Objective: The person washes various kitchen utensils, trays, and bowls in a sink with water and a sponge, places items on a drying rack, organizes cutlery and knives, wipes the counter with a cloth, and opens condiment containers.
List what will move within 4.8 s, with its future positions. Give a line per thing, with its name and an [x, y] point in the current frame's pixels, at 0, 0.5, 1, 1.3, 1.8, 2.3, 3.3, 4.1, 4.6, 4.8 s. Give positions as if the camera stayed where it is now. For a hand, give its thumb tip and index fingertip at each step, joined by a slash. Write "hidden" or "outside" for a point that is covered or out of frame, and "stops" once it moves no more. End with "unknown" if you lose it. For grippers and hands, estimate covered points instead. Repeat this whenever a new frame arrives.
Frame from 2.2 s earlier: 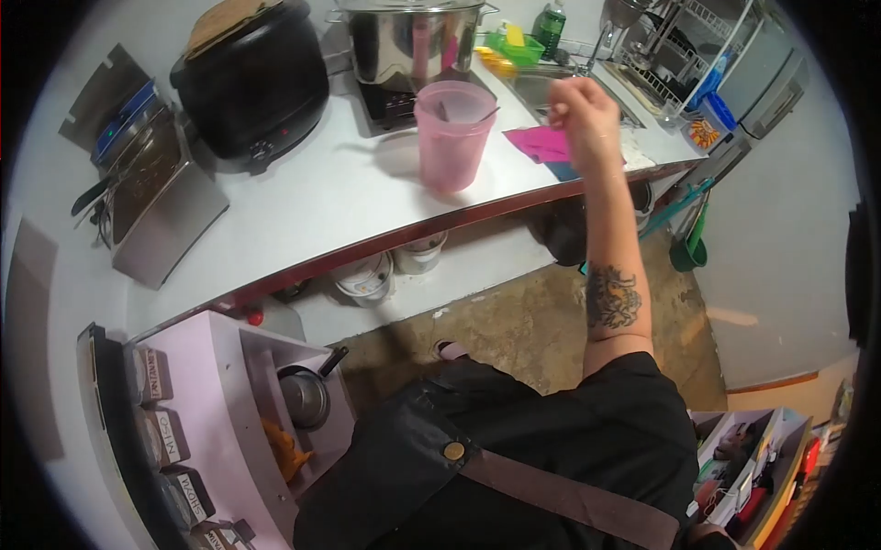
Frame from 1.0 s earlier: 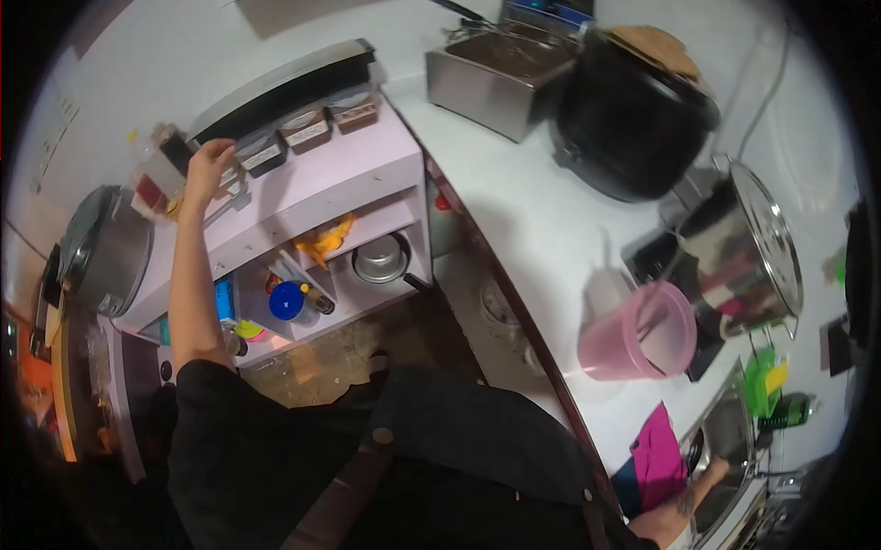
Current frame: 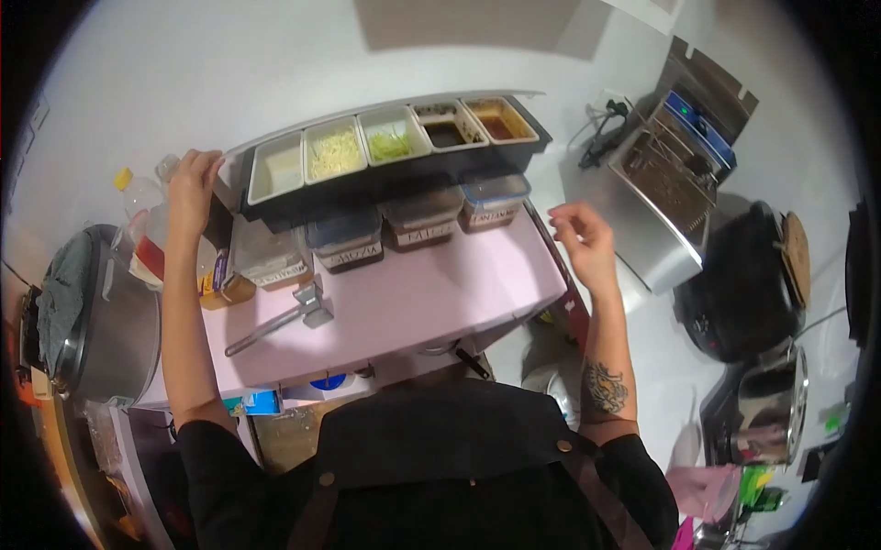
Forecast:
long translucent condiment holder lid: [379, 109] [380, 105] [372, 112] [377, 122] [384, 141] [384, 139] [394, 136] stops
metal tongs: [282, 322] [282, 322] [282, 322] [282, 322] [282, 322] [282, 322] [282, 322] [282, 322] [311, 333] [514, 422]
left hand: [220, 161]/[216, 158] [212, 145]/[210, 139] [211, 153]/[209, 144] [227, 166]/[225, 157] [250, 197]/[248, 184] [263, 195]/[238, 175] [343, 329]/[341, 316] [320, 353]/[315, 342] [317, 332]/[314, 318] [496, 433]/[496, 418]
right hand: [560, 220]/[554, 217] [508, 147]/[499, 129] [461, 149]/[459, 134] [539, 90]/[563, 79] [543, 116]/[562, 97] [541, 118]/[555, 98] [531, 169]/[547, 146] [472, 360]/[467, 357] [545, 460]/[545, 454] [586, 521]/[587, 513]

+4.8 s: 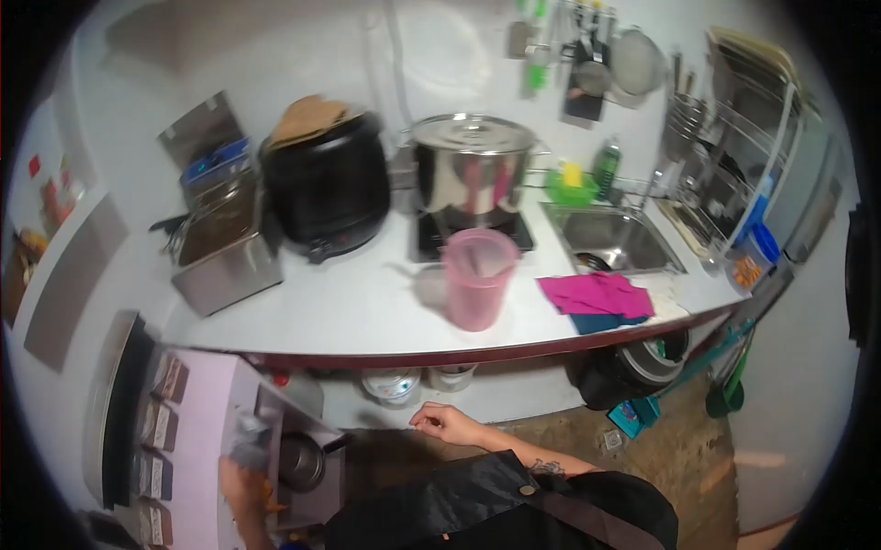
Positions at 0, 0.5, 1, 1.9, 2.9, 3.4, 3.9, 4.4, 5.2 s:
metal tongs: [251, 454] [658, 294] [679, 182] [543, 25] [520, 28] [537, 39] hidden hidden hidden
yellow sponge: [571, 175] [571, 175] [571, 175] [571, 175] [571, 175] [571, 175] [571, 175] [566, 178] [625, 209]
left hand: [246, 470]/[241, 464] [661, 303]/[676, 296] [684, 209]/[682, 203] [543, 27]/[536, 23] [519, 42]/[510, 38] [542, 39]/[521, 34] [652, 231]/[645, 227] [615, 269]/[613, 268] [584, 274]/[575, 276]
right hand: [420, 427]/[414, 423] [680, 329]/[667, 314] [690, 237]/[704, 214] [652, 254]/[649, 242] [658, 265]/[654, 258] [658, 259]/[653, 255] [605, 193]/[601, 181] [573, 180]/[571, 168] [629, 212]/[630, 205]

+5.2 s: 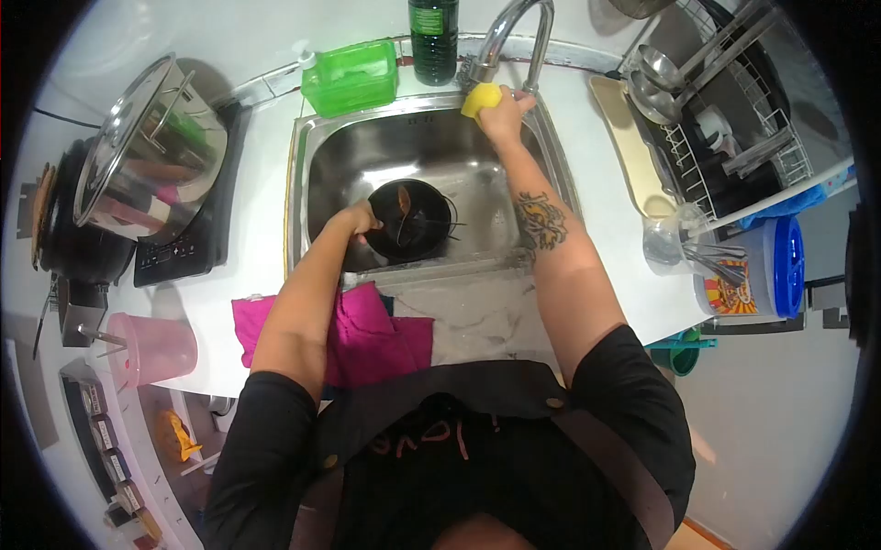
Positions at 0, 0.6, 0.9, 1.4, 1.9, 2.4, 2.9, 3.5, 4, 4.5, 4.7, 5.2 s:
yellow sponge: [482, 100] [483, 110] [450, 137] [460, 158] [457, 161] [472, 157] [470, 156] [455, 146] [487, 136] [360, 181] [356, 184] [382, 157]
bunch of metal spoons: [409, 212] [409, 212] [453, 210] [442, 223] [453, 209] [464, 200] [457, 205] [450, 179] [454, 190] [363, 208] [361, 207] [372, 186]
left hand: [382, 229]/[375, 225] [439, 233]/[427, 205] [464, 220]/[454, 199] [460, 215]/[445, 200] [462, 191]/[462, 177] [477, 190]/[474, 192] [472, 195]/[469, 193] [462, 186]/[463, 188] [462, 188]/[463, 197] [376, 195]/[384, 198] [373, 207]/[381, 206] [373, 198]/[379, 200]
right hand: [486, 108]/[496, 91] [484, 117]/[493, 100] [455, 142]/[462, 122] [471, 169]/[474, 146] [469, 179]/[467, 148] [480, 151]/[477, 139] [481, 153]/[475, 130] [462, 145]/[450, 120] [486, 132]/[479, 109] [359, 188]/[350, 162] [352, 204]/[346, 182] [377, 150]/[380, 136]

